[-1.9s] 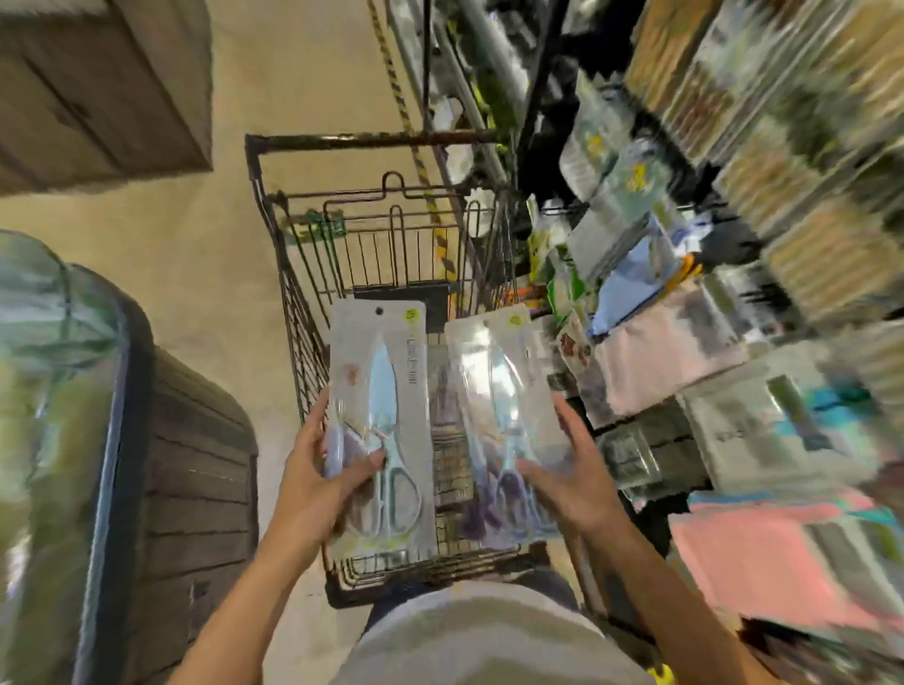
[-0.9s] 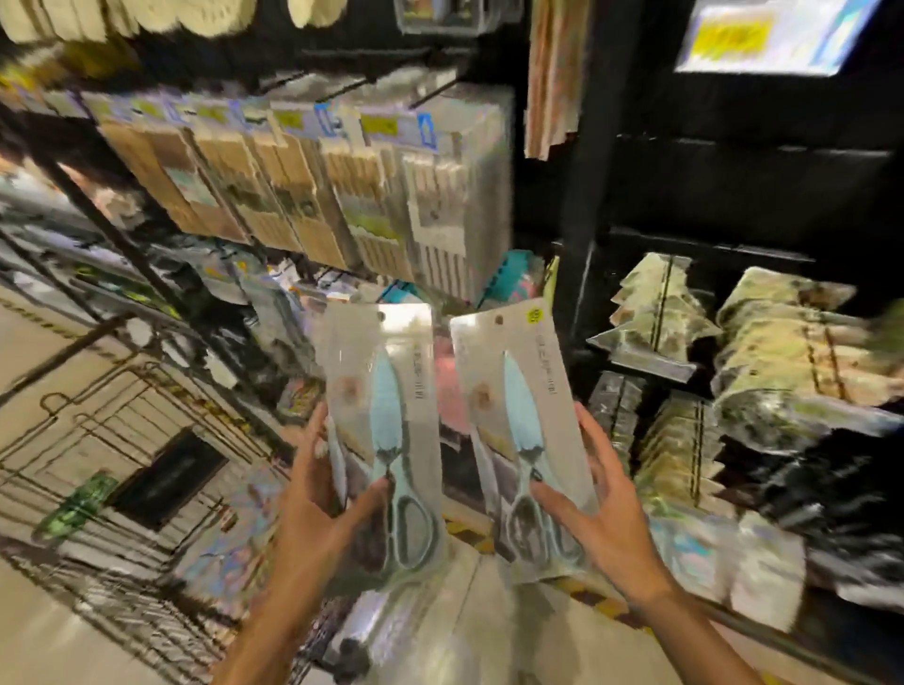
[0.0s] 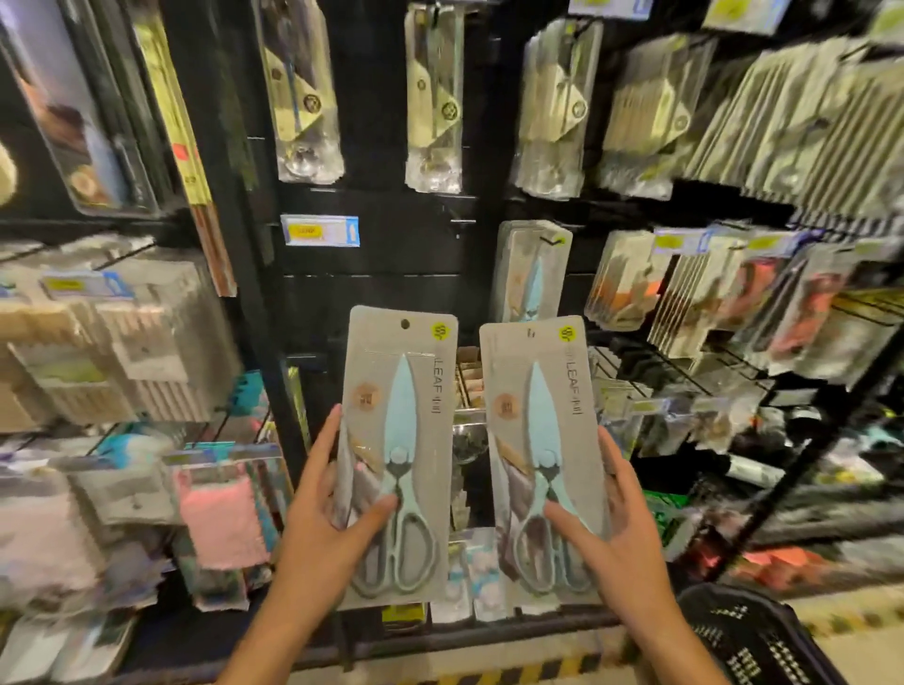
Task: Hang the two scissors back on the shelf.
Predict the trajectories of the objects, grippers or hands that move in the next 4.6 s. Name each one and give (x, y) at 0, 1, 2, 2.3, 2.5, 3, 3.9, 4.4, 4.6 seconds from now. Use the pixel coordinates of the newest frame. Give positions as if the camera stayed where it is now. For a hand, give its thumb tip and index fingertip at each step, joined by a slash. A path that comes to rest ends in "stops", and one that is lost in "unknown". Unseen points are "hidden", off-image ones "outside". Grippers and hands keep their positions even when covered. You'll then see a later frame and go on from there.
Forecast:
packaged mint-green scissors: (397, 458) (540, 338) (498, 296) (497, 290) (495, 288) (501, 286) (512, 301) (552, 326) (563, 321)
packaged mint-green scissors: (545, 462) (638, 356) (572, 321) (564, 315) (555, 307) (542, 296) (568, 274) (568, 274) hidden
left hand: (399, 496)/(342, 407) (541, 371)/(498, 300) (496, 325)/(461, 264) (498, 318)/(459, 258) (493, 317)/(457, 257) (498, 312)/(464, 252) (521, 324)/(475, 270) (548, 355)/(516, 284) (563, 346)/(530, 275)
right hand: (549, 508)/(599, 430) (636, 388)/(667, 329) (572, 347)/(600, 299) (561, 342)/(596, 292) (552, 336)/(589, 288) (535, 323)/(576, 279) (534, 306)/(550, 255) (572, 332)/(587, 286) (584, 324)/(598, 282)

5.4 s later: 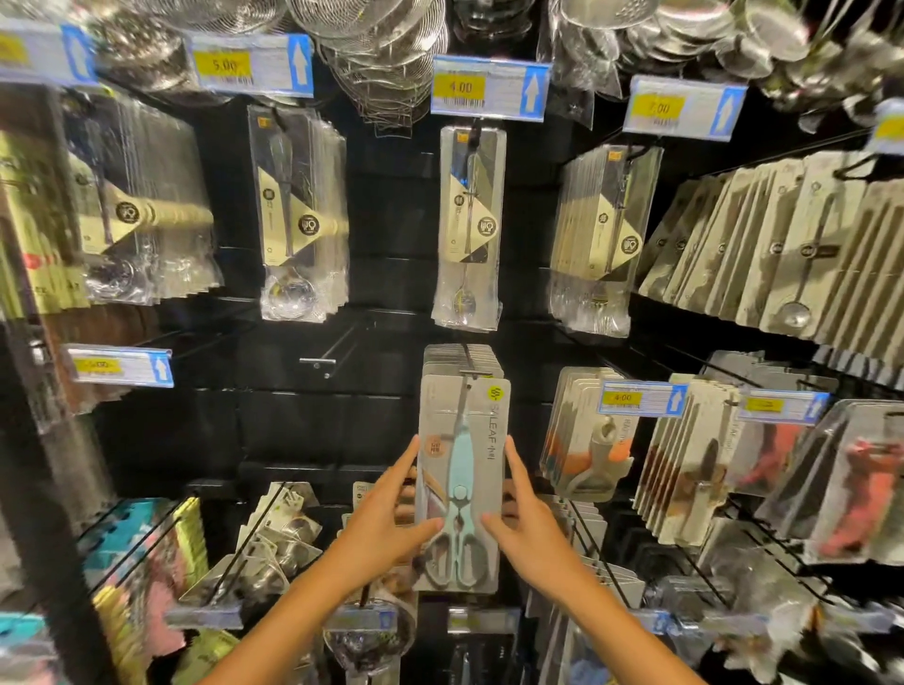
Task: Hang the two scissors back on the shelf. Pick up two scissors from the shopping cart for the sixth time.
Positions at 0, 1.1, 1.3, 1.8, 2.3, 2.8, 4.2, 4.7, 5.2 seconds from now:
packaged mint-green scissors: (460, 486) (461, 445) stops
left hand: (444, 525)/(418, 437) (358, 599)/(360, 532) outside/(275, 623) outside unknown
right hand: (477, 506)/(512, 432) (449, 555)/(452, 499) (366, 657)/(356, 589) outside outside outside outside outside outside

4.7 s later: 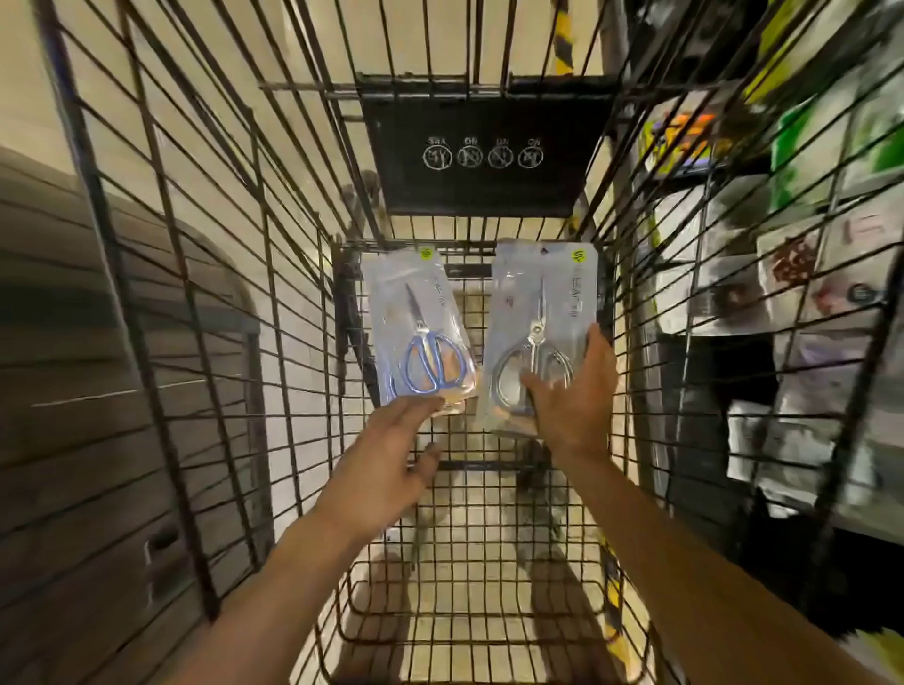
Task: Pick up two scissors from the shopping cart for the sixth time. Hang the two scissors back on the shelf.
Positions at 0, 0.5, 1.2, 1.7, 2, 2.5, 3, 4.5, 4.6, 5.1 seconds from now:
packaged blue-handled scissors: (538, 336) (546, 346) (465, 394) (430, 396) (430, 399) (425, 405) (311, 627) hidden hidden hidden
packaged blue-handled scissors: hidden hidden (558, 338) (545, 340) (550, 345) (553, 374) outside hidden hidden hidden
left hand: (435, 448)/(444, 399) (450, 437)/(456, 384) (458, 453)/(409, 354) (421, 448)/(388, 349) (420, 454)/(386, 349) (415, 467)/(367, 356) outside unknown
right hand: (520, 371)/(584, 329) (544, 384)/(587, 344) (501, 447)/(526, 388) (526, 378)/(598, 345) (536, 390)/(601, 353) (547, 402)/(589, 362) outside unknown

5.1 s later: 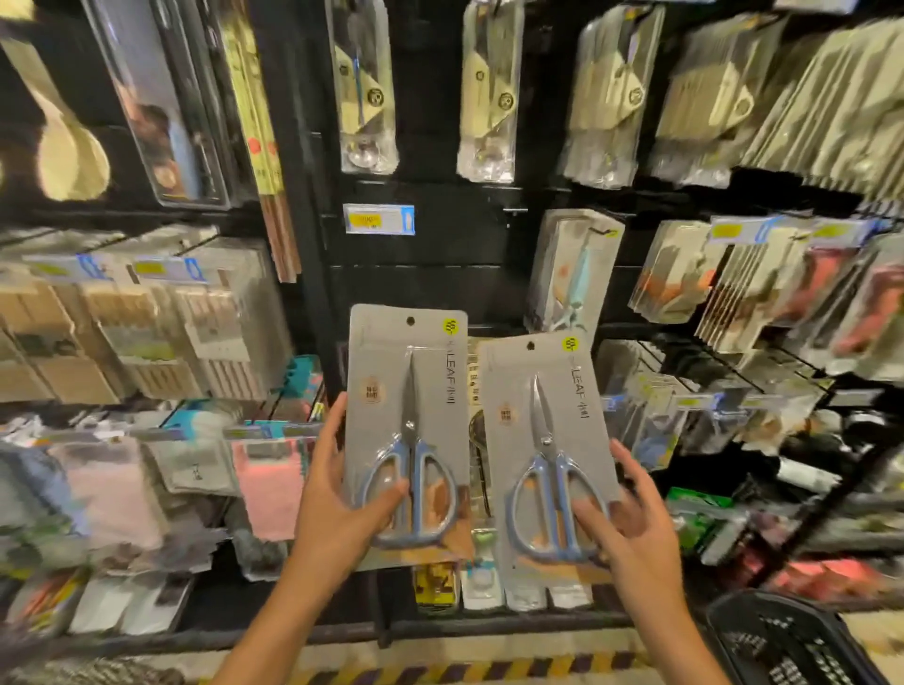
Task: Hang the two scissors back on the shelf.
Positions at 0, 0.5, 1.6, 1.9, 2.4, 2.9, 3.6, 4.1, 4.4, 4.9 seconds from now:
packaged blue-handled scissors: (410, 435) (476, 343) (433, 269) (441, 264) (437, 244) (435, 234) (455, 263) (474, 299) (492, 311) (507, 303)
packaged blue-handled scissors: (545, 455) (597, 357) (518, 293) (518, 288) (506, 272) (494, 261) (493, 215) stops
left hand: (409, 488)/(350, 398) (477, 389)/(425, 308) (435, 304)/(387, 234) (442, 301)/(396, 233) (441, 281)/(395, 216) (440, 272)/(393, 205) (458, 298)/(413, 235) (475, 328)/(432, 267) (486, 332)/(451, 271) (503, 317)/(466, 261)
right hand: (576, 503)/(609, 445) (610, 398)/(632, 352) (535, 326)/(558, 288) (532, 326)/(556, 286) (517, 306)/(541, 275) (511, 296)/(527, 264) (498, 280)/(501, 239) (514, 316)/(518, 275) (530, 325)/(533, 286) (544, 315)/(544, 280)

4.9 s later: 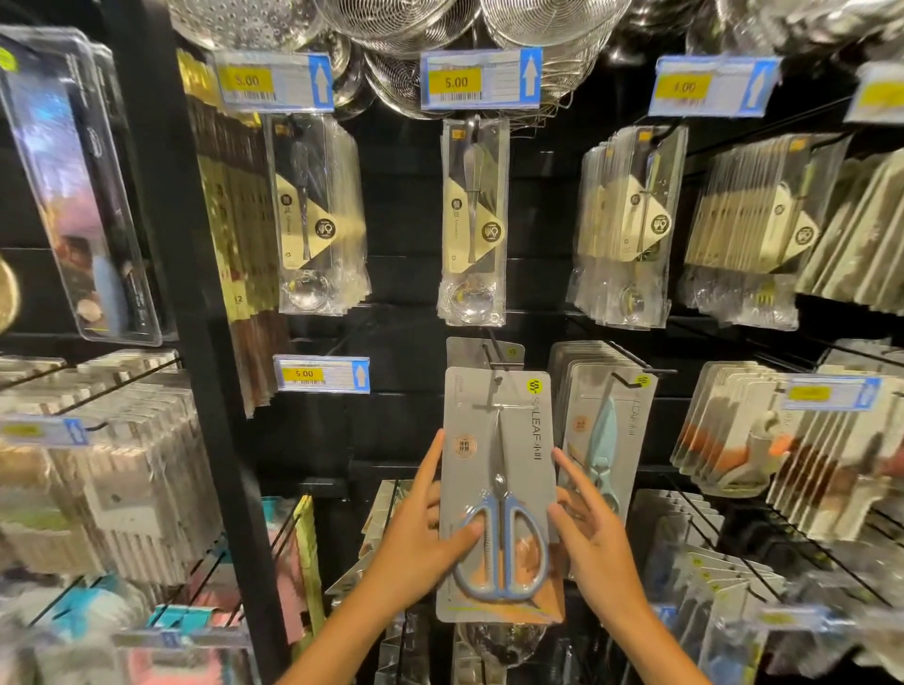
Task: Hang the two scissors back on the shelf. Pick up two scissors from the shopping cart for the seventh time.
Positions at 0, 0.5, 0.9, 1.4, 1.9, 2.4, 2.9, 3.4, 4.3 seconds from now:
packaged blue-handled scissors: (499, 491) (492, 455) (490, 417) (490, 397) hidden hidden hidden hidden hidden
left hand: (492, 519)/(441, 429) (482, 480)/(444, 410) (484, 444)/(448, 389) (433, 532)/(426, 481) outside unknown
right hand: (555, 509)/(552, 457) (517, 478)/(539, 425) (499, 445)/(529, 392) (471, 518)/(472, 477) outside outside outside outside outside

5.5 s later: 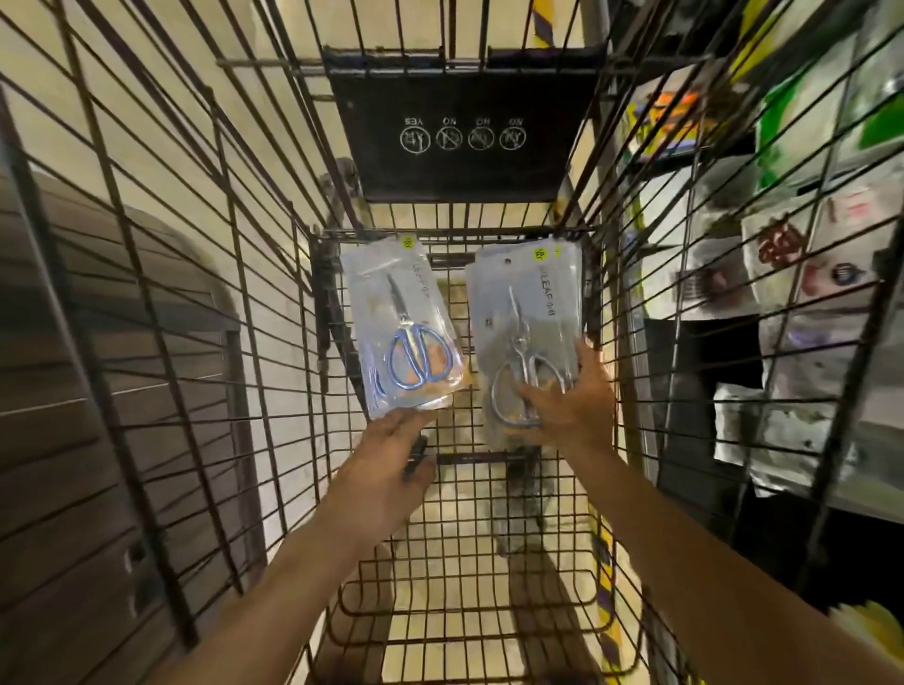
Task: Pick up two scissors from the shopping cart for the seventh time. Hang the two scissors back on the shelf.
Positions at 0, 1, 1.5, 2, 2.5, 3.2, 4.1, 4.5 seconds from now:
packaged blue-handled scissors: (527, 343) (424, 377) (417, 385) (416, 390) (317, 498) hidden hidden hidden
packaged blue-handled scissors: hidden (536, 329) (531, 338) (523, 406) (555, 586) hidden hidden hidden
left hand: (430, 459)/(439, 407) (415, 425)/(378, 348) (408, 418)/(368, 351) (405, 430)/(369, 357) (288, 580)/(220, 421) unknown
right hand: (516, 385)/(565, 340) (516, 405)/(554, 361) (523, 373)/(582, 343) (509, 444)/(566, 392) (569, 652)/(626, 582) unknown

